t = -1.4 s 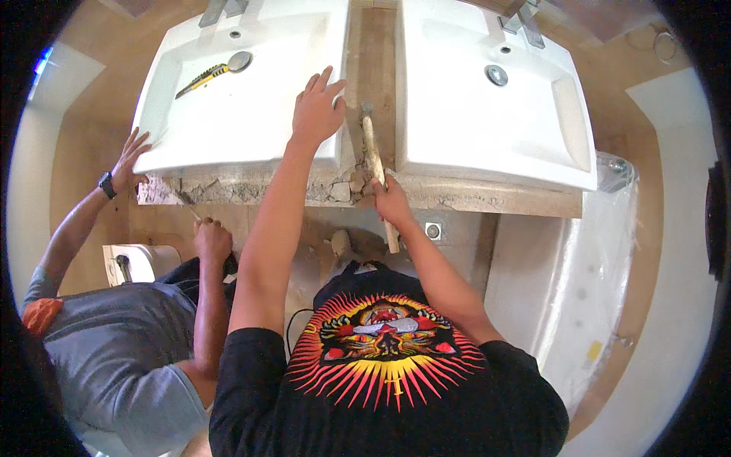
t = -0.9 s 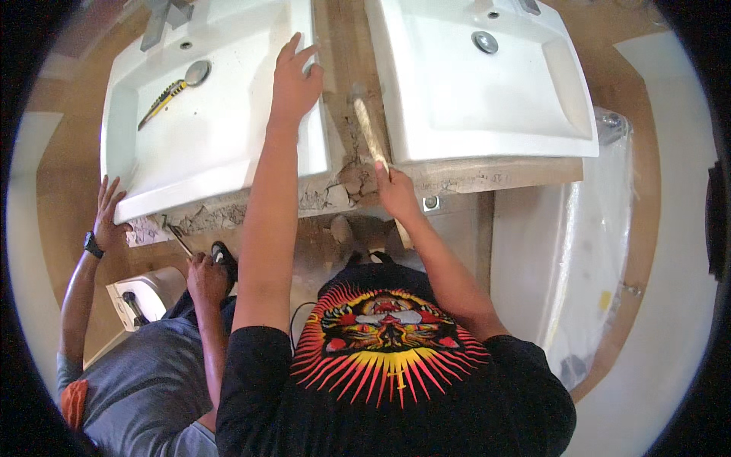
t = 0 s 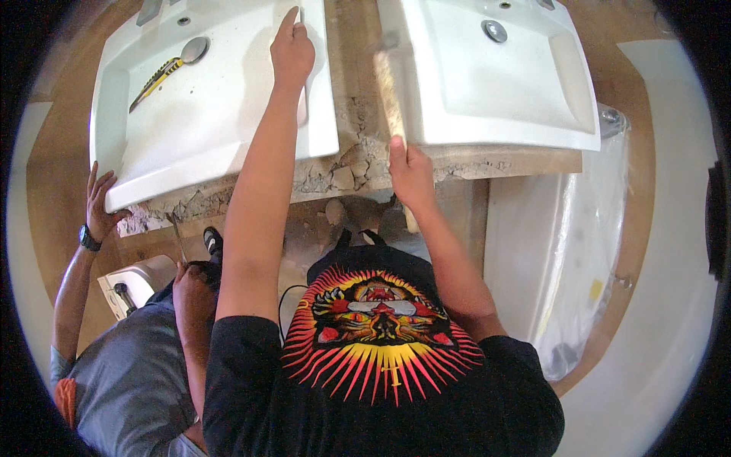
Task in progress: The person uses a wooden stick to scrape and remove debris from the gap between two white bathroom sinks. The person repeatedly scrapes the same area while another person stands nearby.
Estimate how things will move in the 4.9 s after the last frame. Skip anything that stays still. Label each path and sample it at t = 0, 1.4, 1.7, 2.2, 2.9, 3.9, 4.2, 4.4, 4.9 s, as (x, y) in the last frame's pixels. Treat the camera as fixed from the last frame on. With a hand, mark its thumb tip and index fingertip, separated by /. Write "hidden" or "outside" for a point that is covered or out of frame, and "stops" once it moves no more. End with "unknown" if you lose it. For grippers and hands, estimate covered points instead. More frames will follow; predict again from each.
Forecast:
wooden-handled hammer: (395, 123) (389, 140) (385, 138) (390, 105) (383, 131) (383, 130) (404, 43) (383, 124) (397, 77)
right hand: (393, 141)/(392, 163) (384, 145)/(389, 166) (380, 142)/(385, 164) (382, 126)/(384, 145) (379, 141)/(384, 162) (376, 132)/(380, 152) (401, 75)/(384, 97) (373, 123)/(378, 144) (388, 85)/(387, 102)

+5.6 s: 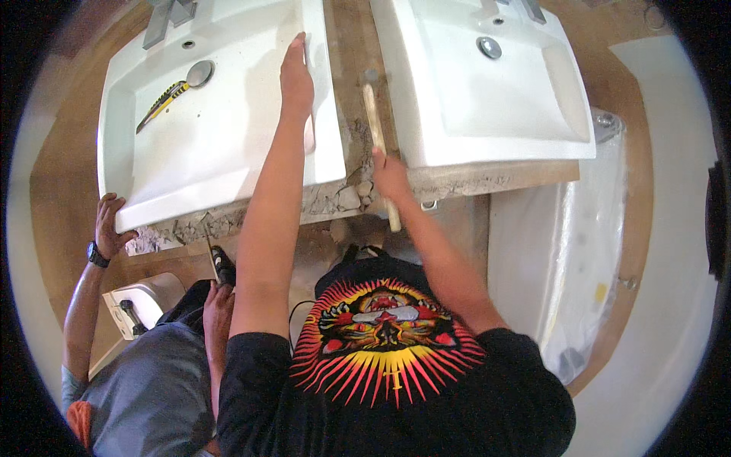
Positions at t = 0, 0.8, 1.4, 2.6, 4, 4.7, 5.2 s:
wooden-handled hammer: (378, 139) (382, 90) (391, 67) (390, 76) (387, 133) (390, 127) (386, 165)
left hand: (298, 42)/(303, 34) (315, 54)/(307, 42) (316, 56)/(307, 44) (313, 55)/(307, 43) (308, 56)/(306, 43) stops
right hand: (374, 133)/(378, 151) (384, 104)/(385, 126) (388, 84)/(385, 106) (391, 92)/(389, 116) (381, 144)/(380, 158) (387, 150)/(387, 164) (383, 160)/(390, 176)

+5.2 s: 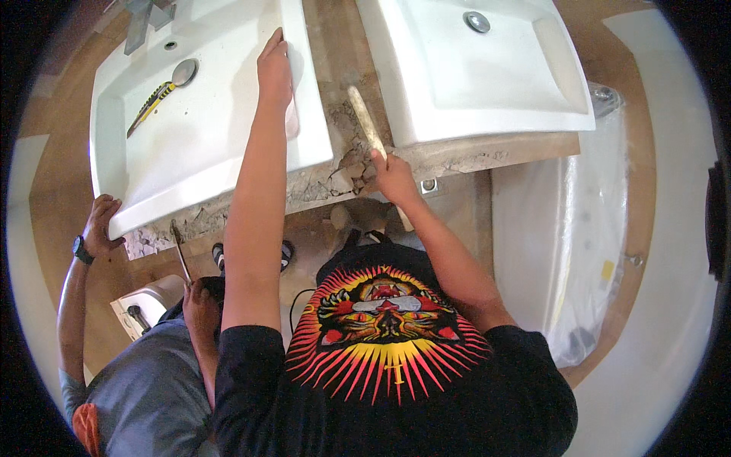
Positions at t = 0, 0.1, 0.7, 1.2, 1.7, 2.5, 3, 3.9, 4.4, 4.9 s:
wooden-handled hammer: (375, 142) (374, 121) (393, 104) (383, 139) (386, 152) (393, 178) (396, 188) (384, 148) (380, 163) (381, 187)
left hand: (285, 43)/(284, 30) (286, 43)/(286, 31) (281, 41)/(286, 30) (282, 38)/(285, 29) (295, 52)/(289, 40) (354, 207)/(355, 196) (358, 208)/(341, 186) (365, 199)/(352, 180) (370, 180)/(365, 154) (359, 125)/(358, 102)
right hand: (370, 137)/(380, 154) (373, 132)/(379, 149) (387, 126)/(388, 152) (389, 149)/(390, 177) (390, 159)/(393, 187) (400, 184)/(404, 211) (402, 197)/(414, 214) (394, 167)/(398, 166) (398, 194)/(391, 195) (397, 241)/(395, 244)

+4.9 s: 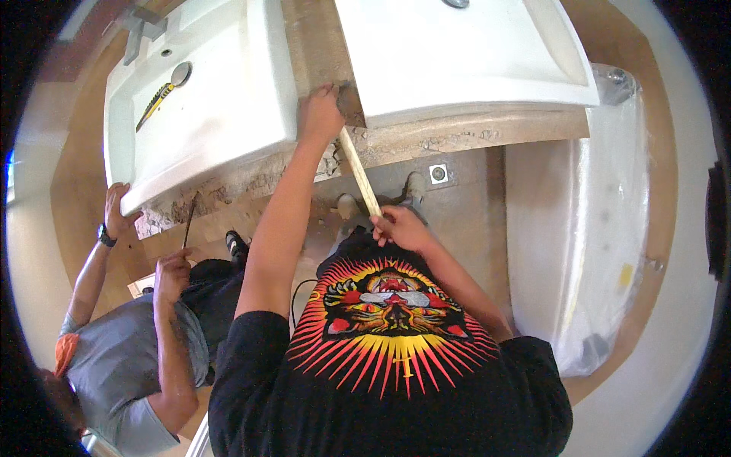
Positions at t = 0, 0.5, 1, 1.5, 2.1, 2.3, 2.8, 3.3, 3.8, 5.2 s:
wooden-handled hammer: (356, 167) (362, 195) (364, 176) (369, 190) (374, 195) (371, 194) (387, 198) (373, 149) (371, 135) (362, 121)
left hand: (335, 107)/(334, 86) (341, 146)/(344, 122) (339, 126)/(337, 100) (339, 148)/(341, 121) (347, 159)/(351, 126) (345, 158)/(348, 128) (349, 162)/(353, 138) (332, 184)/(330, 162) (323, 187)/(319, 170) (270, 64)/(263, 48)
right hand: (373, 220)/(373, 224) (376, 257)/(377, 262) (370, 202)/(368, 209) (381, 223)/(379, 231) (386, 227)/(383, 231) (385, 227)/(381, 232) (405, 228)/(399, 230) (403, 192)/(406, 177) (405, 176)/(406, 159) (359, 132)/(368, 153)

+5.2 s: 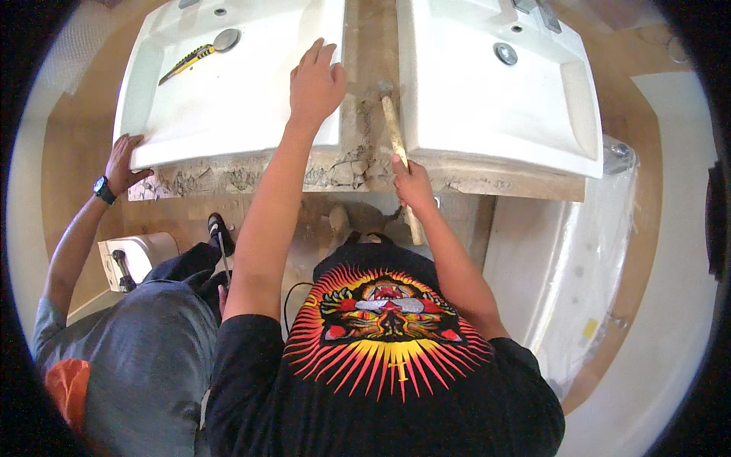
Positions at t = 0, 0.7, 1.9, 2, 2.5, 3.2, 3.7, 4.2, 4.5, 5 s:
wooden-handled hammer: (399, 146) (382, 117) (377, 139) (373, 138) (371, 138) (387, 145) (387, 123) (378, 131) (419, 83) (414, 77)
left hand: (335, 66)/(331, 47) (320, 61)/(314, 52) (330, 92)/(311, 69) (328, 93)/(306, 71) (328, 88)/(304, 62) (353, 15)/outside outside outside outside (312, 2)/outside
right hand: (395, 157)/(395, 178) (378, 132)/(377, 148) (371, 142)/(374, 152) (371, 143)/(371, 152) (369, 148)/(368, 154) (383, 154)/(383, 174) (374, 136)/(378, 158) (374, 127)/(378, 148) (397, 104)/(389, 122) (387, 99)/(384, 122)

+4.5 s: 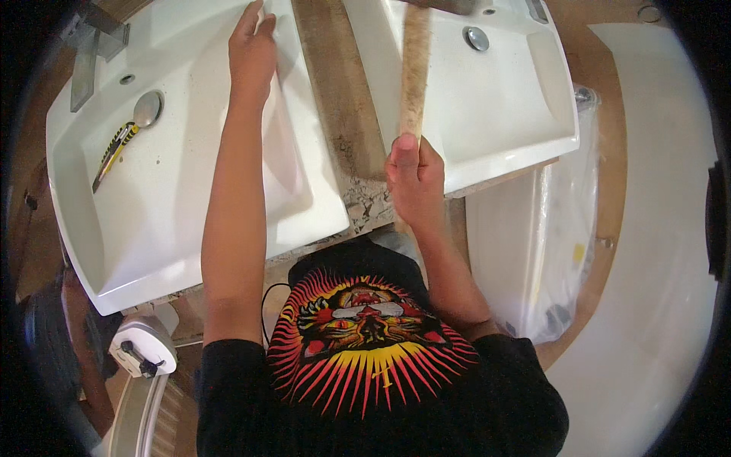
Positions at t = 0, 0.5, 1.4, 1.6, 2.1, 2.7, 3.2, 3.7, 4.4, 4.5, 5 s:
wooden-handled hammer: (411, 114) (406, 111) (382, 113) (386, 132) (426, 89) (402, 103) (399, 72) (363, 145) (358, 154) (360, 135) (364, 146)
left hand: (270, 16)/(266, 3) (247, 29)/(248, 15) (251, 24)/(253, 14) (248, 25)/(255, 17) (245, 22)/(253, 12) (257, 26)/(260, 14) (257, 21)/(259, 10) (279, 23)/(275, 3) (266, 30)/(266, 12) (266, 29)/(266, 11) (260, 24)/(264, 11)
right hand: (396, 152)/(383, 164) (386, 152)/(378, 166) (385, 138)/(382, 158) (374, 140)/(374, 159) (407, 124)/(390, 132) (383, 130)/(380, 148) (393, 95)/(388, 121) (362, 156)/(367, 174) (356, 156)/(362, 171) (361, 145)/(365, 162) (359, 157)/(365, 178)

